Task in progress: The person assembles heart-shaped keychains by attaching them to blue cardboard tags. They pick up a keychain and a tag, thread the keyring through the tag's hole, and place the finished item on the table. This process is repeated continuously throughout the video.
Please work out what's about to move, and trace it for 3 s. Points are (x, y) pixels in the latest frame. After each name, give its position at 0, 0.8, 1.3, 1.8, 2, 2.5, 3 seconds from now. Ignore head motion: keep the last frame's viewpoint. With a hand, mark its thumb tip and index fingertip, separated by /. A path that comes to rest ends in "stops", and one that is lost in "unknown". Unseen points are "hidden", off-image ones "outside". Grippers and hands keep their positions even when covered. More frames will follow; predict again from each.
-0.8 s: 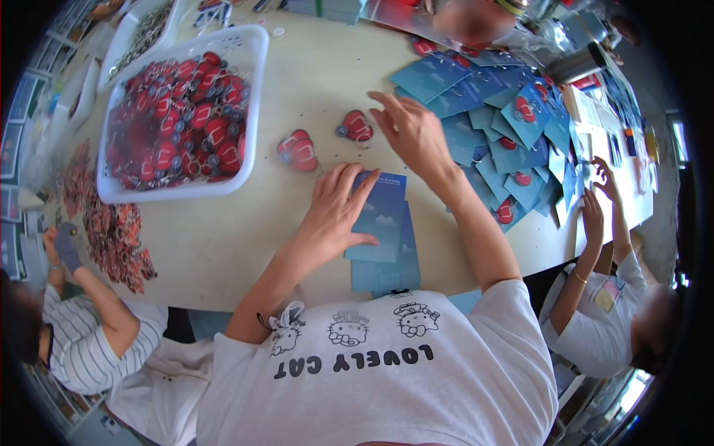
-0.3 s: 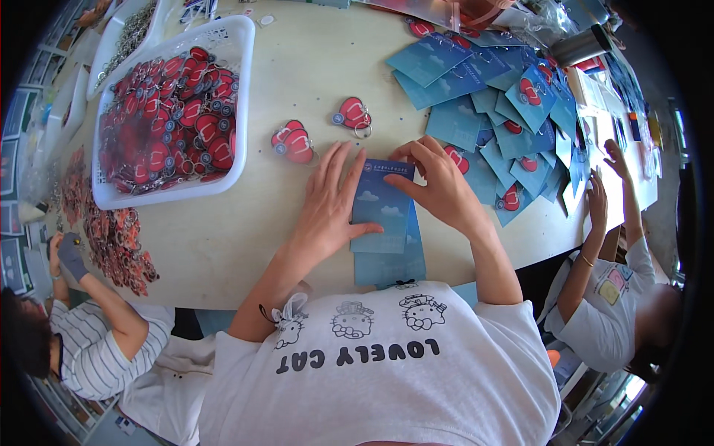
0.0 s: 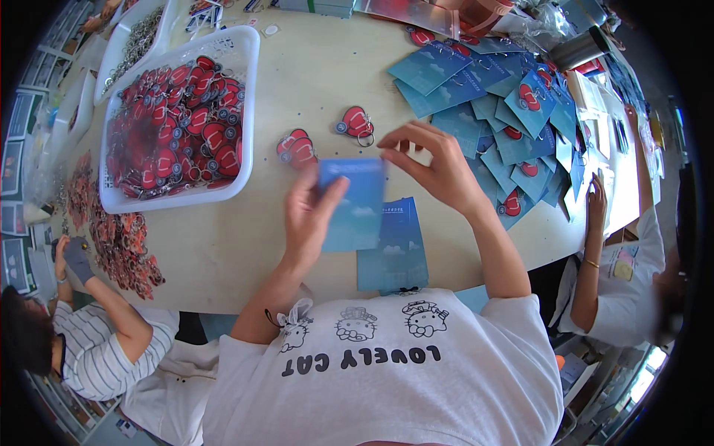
blue cardboard tag: (350, 204) (353, 118) (373, 116) (366, 119) (391, 125) (506, 94) (506, 94)
red heart-shaped keychain: (356, 124) (378, 157) (383, 140) (377, 152) (388, 158) hidden hidden
blue cardboard tag: (392, 246) (392, 246) (392, 246) (392, 246) (392, 246) (392, 246) (388, 274)
left hand: (341, 181)/(340, 167) (337, 110)/(338, 100) (365, 120)/(363, 102) (356, 111)/(348, 90) (379, 141)/(353, 103) (394, 247)/(376, 200) (385, 262)/(381, 244)
right hand: (387, 157)/(389, 147) (387, 123)/(391, 111) (395, 100)/(406, 87) (383, 113)/(404, 65) (420, 109)/(437, 62) (408, 134)/(407, 114) (331, 176)/(330, 164)

